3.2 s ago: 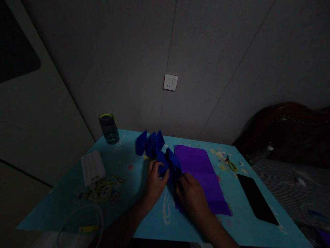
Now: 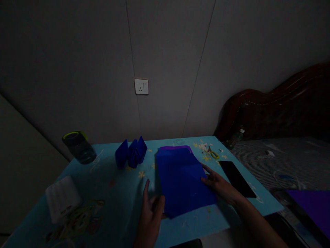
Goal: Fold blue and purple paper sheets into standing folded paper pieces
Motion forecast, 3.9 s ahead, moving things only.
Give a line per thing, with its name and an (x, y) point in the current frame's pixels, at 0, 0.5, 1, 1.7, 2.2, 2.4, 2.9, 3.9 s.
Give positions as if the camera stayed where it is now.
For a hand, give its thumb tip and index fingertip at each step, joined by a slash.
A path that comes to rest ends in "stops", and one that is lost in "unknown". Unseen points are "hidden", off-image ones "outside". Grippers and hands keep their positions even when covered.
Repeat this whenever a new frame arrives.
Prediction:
blue paper sheet: (141, 149) (141, 149) (141, 149) (141, 149) (145, 152) (148, 169) (148, 188) (143, 191)
left hand: (165, 196)/(152, 182) (170, 200)/(177, 196) (167, 201)/(172, 196) (176, 203)/(174, 194) (133, 185)/(140, 175) (137, 179)/(140, 172) (138, 180)/(137, 180) (142, 183)/(144, 175)
right hand: (201, 177)/(198, 163) (204, 181)/(201, 175) (159, 162)/(160, 153) (156, 153)/(157, 148) (152, 153)/(149, 151) (158, 171)/(152, 169) (152, 182)/(154, 178) (157, 192)/(148, 180)

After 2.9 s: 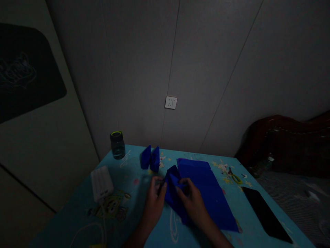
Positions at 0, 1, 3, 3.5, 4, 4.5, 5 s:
blue paper sheet: (175, 191) (169, 193) (202, 194) (206, 193) (202, 184) stops
right hand: (177, 187)/(178, 185) (179, 199)/(171, 185) (222, 177)/(215, 175) (204, 166)/(202, 162) (186, 176)/(181, 168) (158, 159)/(159, 158) (159, 164)/(158, 161)

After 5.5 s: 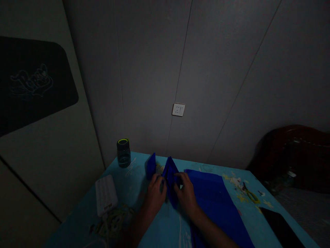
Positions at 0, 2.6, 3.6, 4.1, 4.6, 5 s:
blue paper sheet: (171, 180) (225, 214) (214, 206) stops
left hand: (164, 182)/(167, 181) (222, 244)/outside (208, 199)/(206, 187) outside/(218, 237) (172, 203)/(178, 199) (151, 165)/(151, 163)
right hand: (176, 184)/(173, 177) (220, 174)/(219, 175) outside outside (160, 166)/(157, 164) (158, 165)/(155, 162)

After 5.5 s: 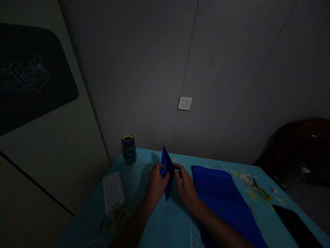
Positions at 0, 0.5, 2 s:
blue paper sheet: (167, 172) (190, 190) (216, 199)
left hand: (166, 172)/(166, 168) (187, 185)/(183, 184) (205, 203)/(212, 193)
right hand: (176, 172)/(173, 165) (201, 196)/(198, 189) (223, 198)/(218, 195)

